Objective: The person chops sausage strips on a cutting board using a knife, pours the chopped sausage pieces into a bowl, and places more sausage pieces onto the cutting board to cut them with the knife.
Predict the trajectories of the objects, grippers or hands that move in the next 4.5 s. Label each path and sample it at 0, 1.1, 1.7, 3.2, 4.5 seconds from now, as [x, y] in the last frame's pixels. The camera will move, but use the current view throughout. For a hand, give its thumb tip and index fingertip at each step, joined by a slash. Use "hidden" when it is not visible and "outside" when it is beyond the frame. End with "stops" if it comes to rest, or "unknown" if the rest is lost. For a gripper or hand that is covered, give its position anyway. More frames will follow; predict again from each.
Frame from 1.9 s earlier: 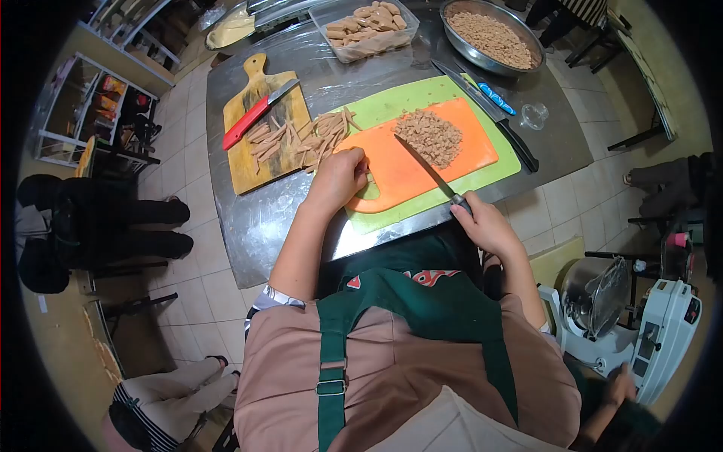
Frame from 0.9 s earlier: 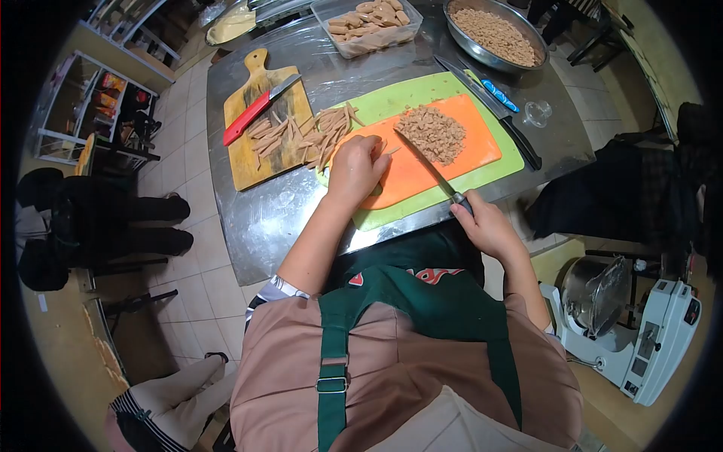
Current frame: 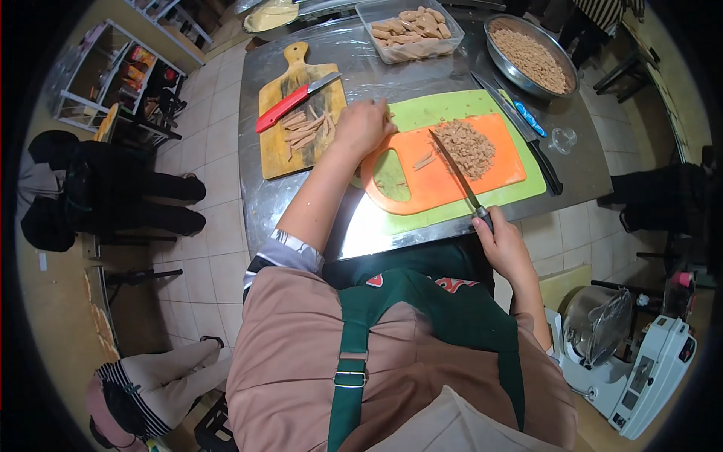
black-handled knife: [463, 182] [462, 189] [461, 185] [458, 194] [458, 203]
bunch of sausage strips: [424, 162] [423, 161] [431, 166] [431, 146] [428, 165]
left hand: [391, 119]/[380, 106] [429, 167]/[428, 148] [434, 170]/[429, 155] [433, 170]/[429, 167] [430, 170]/[427, 166]
right hand: [477, 221]/[487, 220] [475, 221]/[485, 221] [473, 218]/[486, 220] [470, 224]/[479, 222] [471, 242]/[484, 240]

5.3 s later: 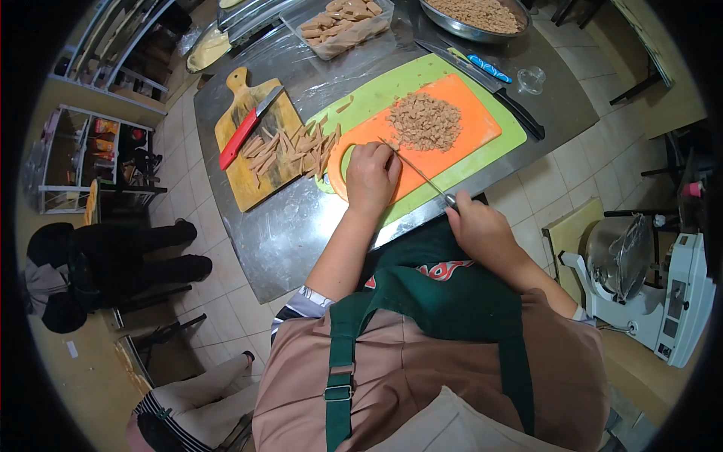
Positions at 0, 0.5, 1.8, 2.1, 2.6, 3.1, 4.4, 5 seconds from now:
left hand: [394, 156]/[390, 156] [390, 160]/[388, 158] [398, 153]/[393, 152] [398, 154]/[392, 155] [395, 157]/[391, 154] [394, 158]/[390, 157] [395, 169]/[382, 141] [390, 165]/[385, 157]
right hand: [450, 213]/[461, 207] [457, 219]/[469, 214] [459, 199]/[470, 194] [462, 213]/[475, 209] [465, 215]/[476, 211] [444, 206]/[456, 201] [462, 207]/[473, 203] [449, 212]/[462, 205]

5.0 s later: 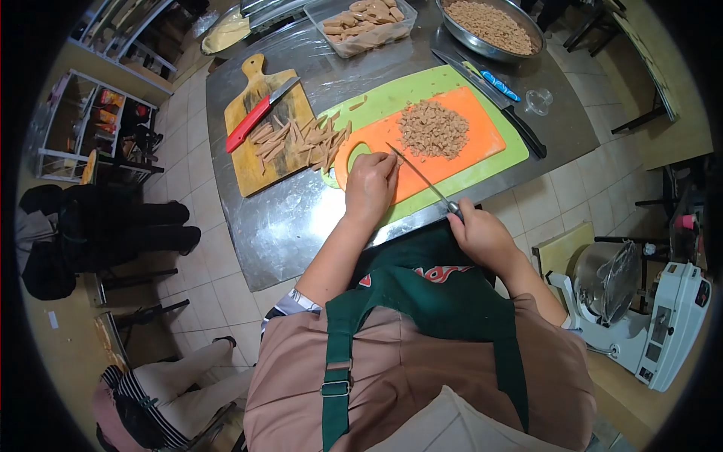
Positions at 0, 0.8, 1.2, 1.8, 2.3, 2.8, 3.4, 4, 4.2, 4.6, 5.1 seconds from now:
black-handled knife: [427, 182] [417, 176] [427, 189] [429, 182] [419, 172] [428, 185] [435, 182] [436, 186] [439, 187] [414, 167] [434, 183]
right hand: [450, 217]/[462, 213] [442, 214]/[453, 209] [451, 225]/[463, 219] [451, 217]/[462, 214] [442, 209]/[454, 206] [452, 221]/[465, 216] [458, 220]/[470, 214] [459, 226]/[470, 220] [464, 226]/[475, 220] [438, 204]/[450, 199] [461, 223]/[474, 218]

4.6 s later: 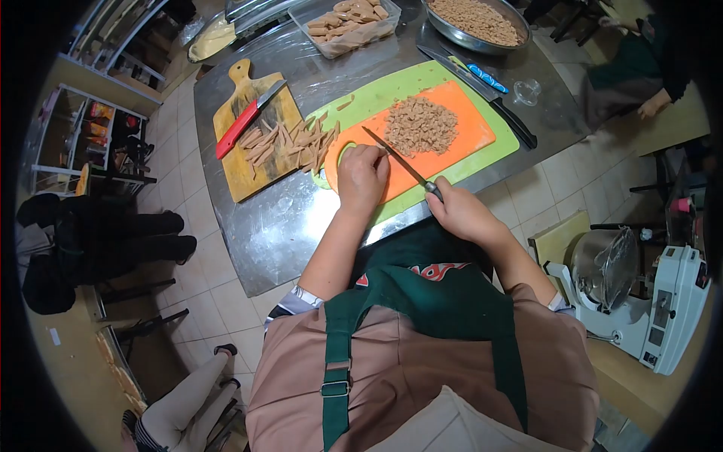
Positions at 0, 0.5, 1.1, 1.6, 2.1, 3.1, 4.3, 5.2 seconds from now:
black-handled knife: [404, 164] [425, 178] [427, 187] [417, 177] [427, 178] [413, 174] [421, 182] [419, 176]
left hand: [384, 158]/[381, 157] [385, 159]/[381, 159] [383, 158]/[379, 159] [386, 158]/[382, 156] [384, 156]/[380, 156] [382, 157]/[377, 156] [378, 161]/[373, 164] [359, 157]/[360, 145]
right hand: [430, 199]/[442, 194] [454, 217]/[467, 212] [450, 220]/[461, 215] [443, 211]/[455, 205] [453, 212]/[464, 207] [438, 207]/[450, 201] [449, 221]/[460, 213] [449, 213]/[459, 209]

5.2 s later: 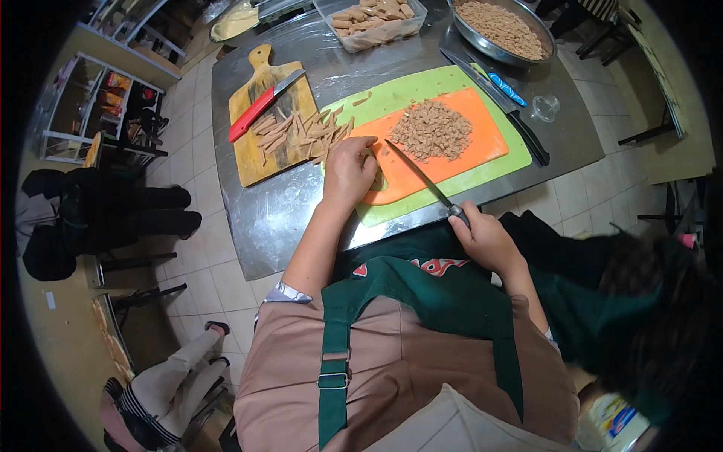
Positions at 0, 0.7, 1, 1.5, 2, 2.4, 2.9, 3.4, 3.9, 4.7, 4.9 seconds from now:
black-handled knife: [427, 181] [411, 172] [429, 163] [431, 167] [424, 170] [435, 158] [436, 163] [428, 165] stops
bunch of sausage strips: [377, 181] [377, 181] [377, 181] [374, 171] [375, 165] [374, 165] [390, 149] stops
few sausage strips: hidden hidden hidden hidden hidden hidden hidden hidden [319, 122] [338, 117] [378, 134]
left hand: [369, 155]/[372, 143] [383, 155]/[380, 155] [338, 148]/[338, 141] [379, 178]/[369, 168] [373, 169]/[370, 162] [372, 170]/[368, 157] [392, 160]/[388, 138] [396, 155]/[388, 138] [334, 140]/[329, 128] [352, 122]/[354, 113] [383, 141]/[380, 131]
right hand: [453, 221]/[463, 218] [437, 208]/[448, 203] [451, 196]/[458, 199] [454, 200]/[465, 199] [447, 203]/[459, 201] [457, 192]/[468, 192] [458, 197]/[467, 195] stops

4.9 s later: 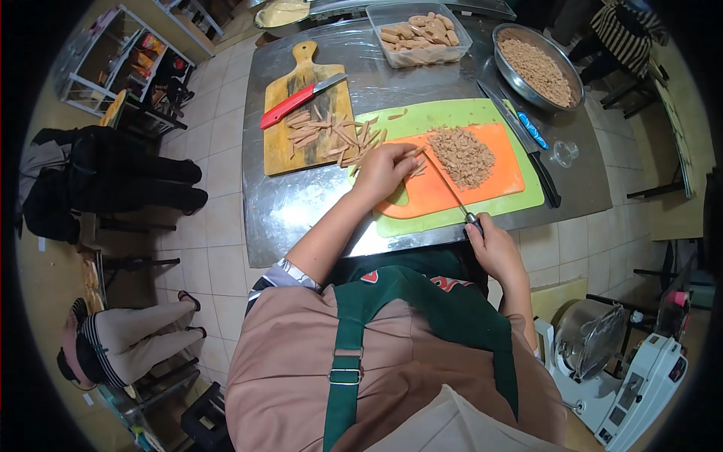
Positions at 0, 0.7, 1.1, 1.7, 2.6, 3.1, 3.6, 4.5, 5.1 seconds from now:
few sausage strips: [413, 151] [414, 158] [414, 158] [414, 158] [409, 159] [413, 159] [424, 163] [430, 163] hidden
left hand: [412, 158]/[411, 148] [403, 143]/[404, 121] [419, 148]/[421, 129] [391, 177]/[392, 170] [400, 183]/[406, 148] [405, 174]/[411, 144] [420, 180]/[415, 163] [429, 178]/[428, 170] unknown

